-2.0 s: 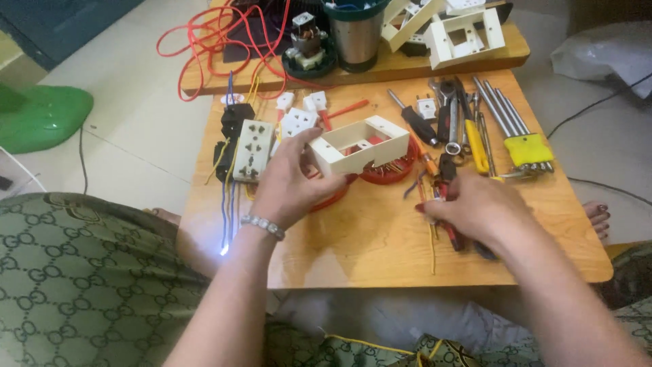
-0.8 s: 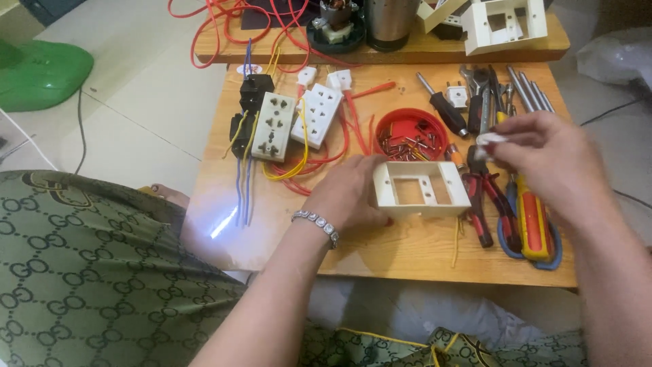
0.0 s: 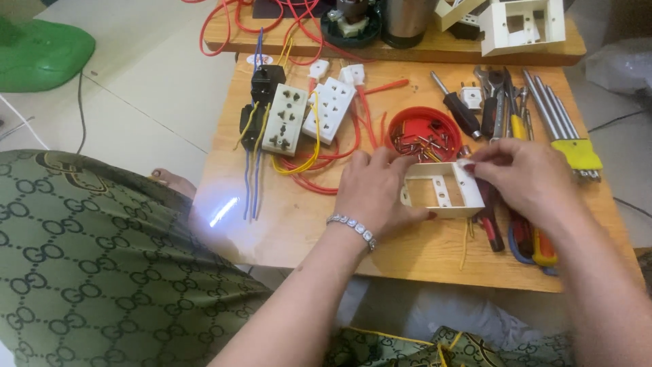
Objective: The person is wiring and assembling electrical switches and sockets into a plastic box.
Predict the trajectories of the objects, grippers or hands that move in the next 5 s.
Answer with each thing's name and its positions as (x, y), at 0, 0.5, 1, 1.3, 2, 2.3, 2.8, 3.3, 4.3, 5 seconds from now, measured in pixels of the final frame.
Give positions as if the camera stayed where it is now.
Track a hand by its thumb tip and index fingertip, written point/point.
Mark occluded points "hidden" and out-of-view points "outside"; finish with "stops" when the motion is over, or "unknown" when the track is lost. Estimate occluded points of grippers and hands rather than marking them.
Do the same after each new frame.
small white cleaning wad: (465, 163) (463, 168) (461, 169) (465, 182) (458, 173) (464, 193) (482, 165) (449, 160) (469, 161) (488, 160)
left hand: (428, 214)/(409, 156) (417, 219)/(406, 162) (413, 220)/(407, 162) (410, 218)/(405, 162) (412, 221)/(405, 166) (412, 222)/(400, 165) (433, 178)/(401, 169) (420, 204)/(408, 161) (419, 205)/(405, 163) (438, 188)/(430, 163)
right hand: (477, 171)/(477, 164) (465, 176)/(465, 173) (464, 176)/(465, 170) (468, 186)/(472, 188) (462, 181)/(465, 176) (473, 205)/(475, 199) (490, 174)/(493, 170) (454, 163)/(460, 166) (477, 164)/(485, 169) (504, 163)/(499, 156)

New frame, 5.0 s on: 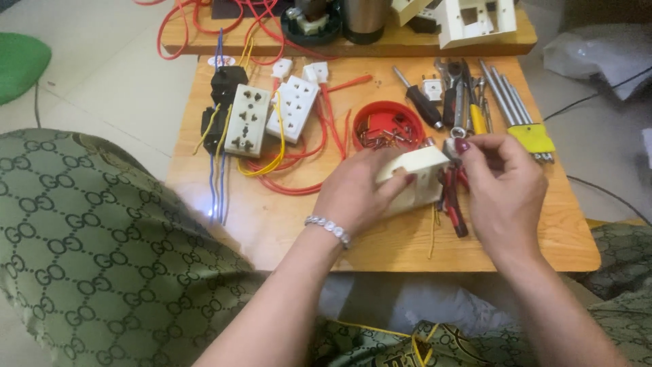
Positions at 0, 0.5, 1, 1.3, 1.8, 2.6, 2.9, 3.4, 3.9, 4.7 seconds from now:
cream plastic electrical box: (412, 178) (394, 199) (395, 195) (394, 194) (391, 192) (394, 171) (400, 149) (381, 133) (375, 126) (367, 122)
small white cleaning wad: (451, 147) (397, 167) (406, 166) (410, 178) (413, 192) (439, 183) (445, 133) (413, 151) (400, 146) (373, 155)
left hand: (405, 177)/(398, 153) (391, 184)/(387, 167) (393, 176)/(385, 168) (386, 173)/(381, 167) (381, 173)/(377, 165) (391, 169)/(365, 143) (391, 150)/(380, 139) (363, 121)/(342, 120) (350, 118)/(348, 115) (353, 119)/(346, 110)
right hand: (466, 149)/(462, 142) (410, 175)/(405, 164) (416, 172)/(418, 162) (415, 183)/(417, 178) (423, 200)/(420, 193) (450, 188)/(450, 186) (442, 139)/(454, 131) (422, 161)/(424, 156) (406, 147)/(409, 148) (386, 157)/(384, 157)

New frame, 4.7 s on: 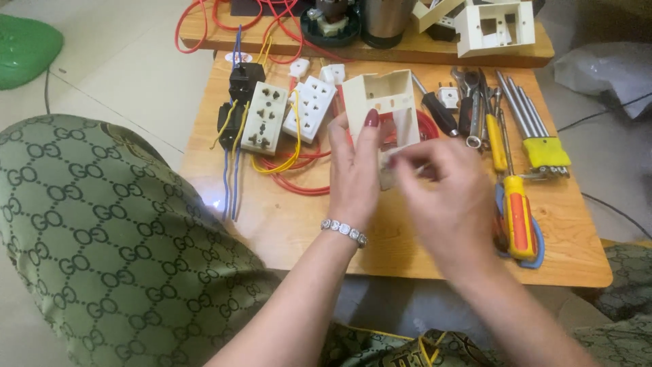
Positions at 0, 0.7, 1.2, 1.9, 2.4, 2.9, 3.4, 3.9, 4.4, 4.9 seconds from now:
cream plastic electrical box: (383, 127) (389, 127) (410, 157) (419, 181) (422, 174) (433, 166) (423, 165) stops
small white cleaning wad: (389, 161) (450, 140) (423, 149) (451, 118) (468, 111) (457, 126) (425, 140) (425, 139) (459, 127) (446, 139)
left hand: (371, 124)/(362, 115) (354, 119)/(367, 111) (382, 138)/(406, 152) (399, 160)/(418, 175) (399, 153)/(418, 172) (438, 174)/(426, 143) (432, 184)/(413, 147) stops
right hand: (402, 163)/(400, 163) (463, 146)/(459, 141) (434, 152)/(432, 151) (463, 126)/(464, 131) (477, 119)/(474, 112) (467, 136)/(472, 116) (435, 139)/(438, 135) (436, 137)/(437, 139) (475, 131)/(471, 125) (459, 142)/(457, 138)

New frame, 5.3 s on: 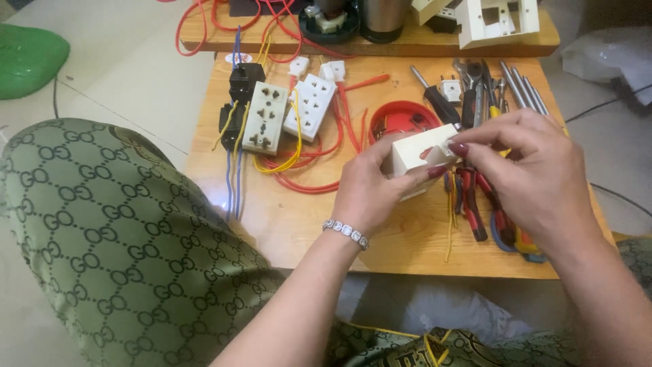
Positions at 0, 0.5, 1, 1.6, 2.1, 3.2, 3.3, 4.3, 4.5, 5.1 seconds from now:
cream plastic electrical box: (424, 155) (427, 156) (426, 157) (426, 157) (427, 157) (425, 171) (427, 170) (420, 172) (416, 174) (419, 169)
small white cleaning wad: (448, 147) (473, 163) (461, 148) (465, 144) (471, 143) (433, 146) (455, 147) (443, 144) (385, 155) (417, 159)
left hand: (436, 176)/(414, 144) (428, 178)/(408, 143) (430, 180)/(411, 144) (434, 179)/(414, 145) (435, 180)/(413, 147) (404, 197)/(396, 150) (401, 197)/(395, 145) (398, 196)/(392, 161) stops
right hand: (466, 145)/(461, 147) (490, 168)/(489, 167) (471, 154)/(472, 145) (475, 153)/(472, 144) (476, 153)/(476, 145) (437, 150)/(439, 154) (462, 151)/(470, 158) (449, 154)/(452, 151) (395, 163)/(394, 162) (427, 165)/(426, 164)

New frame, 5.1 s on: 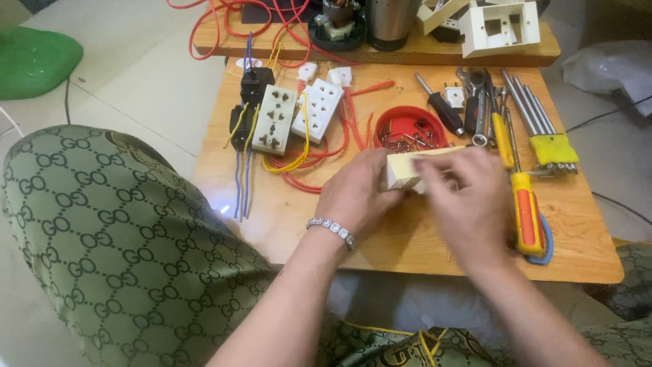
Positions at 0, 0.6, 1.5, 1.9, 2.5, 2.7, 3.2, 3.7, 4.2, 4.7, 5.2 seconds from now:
cream plastic electrical box: (418, 170) (414, 170) (410, 169) (401, 169) (413, 174) (432, 147) (430, 148) stops
small white cleaning wad: (416, 160) (452, 159) (420, 156) (404, 158) (426, 161) (477, 129) (456, 126) (443, 116) (458, 120) (446, 122) (434, 142)
left hand: (398, 194)/(390, 158) (389, 198)/(376, 165) (410, 181)/(403, 153) (406, 183)/(403, 155) (420, 187)/(414, 150) (439, 161)/(426, 113) (424, 169)/(409, 125) (416, 168)/(401, 133) (412, 169)/(399, 134) (411, 167)/(407, 126) (407, 170)/(406, 133)
right hand: (424, 166)/(424, 166) (457, 157)/(459, 170) (428, 164)/(427, 160) (410, 168)/(413, 164) (435, 159)/(432, 158) (494, 131)/(491, 112) (469, 135)/(467, 122) (454, 119)/(454, 123) (467, 123)/(468, 128) (454, 123)/(459, 132) (444, 138)/(445, 146)

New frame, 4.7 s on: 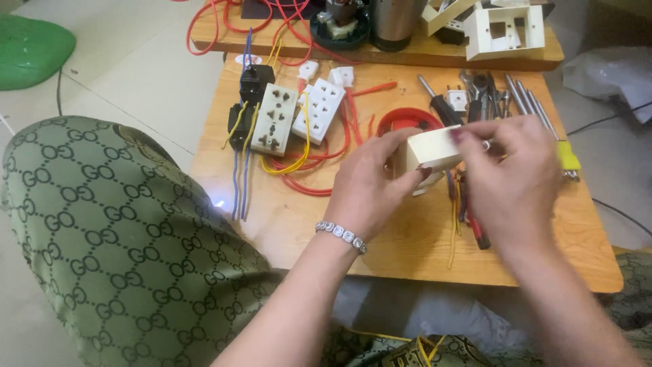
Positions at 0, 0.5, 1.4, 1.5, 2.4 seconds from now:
cream plastic electrical box: (431, 155) (434, 155) (436, 159) (425, 162) (426, 171)
small white cleaning wad: (454, 131) (442, 150) (467, 135) (456, 142) (434, 140)
left hand: (418, 175)/(415, 134) (414, 178)/(414, 140) (416, 181)/(414, 145) (431, 183)/(411, 145) (443, 195)/(429, 150)
right hand: (463, 132)/(467, 141) (453, 146)/(453, 155) (479, 135)/(481, 144) (469, 143)/(469, 146) (445, 151)/(449, 142)

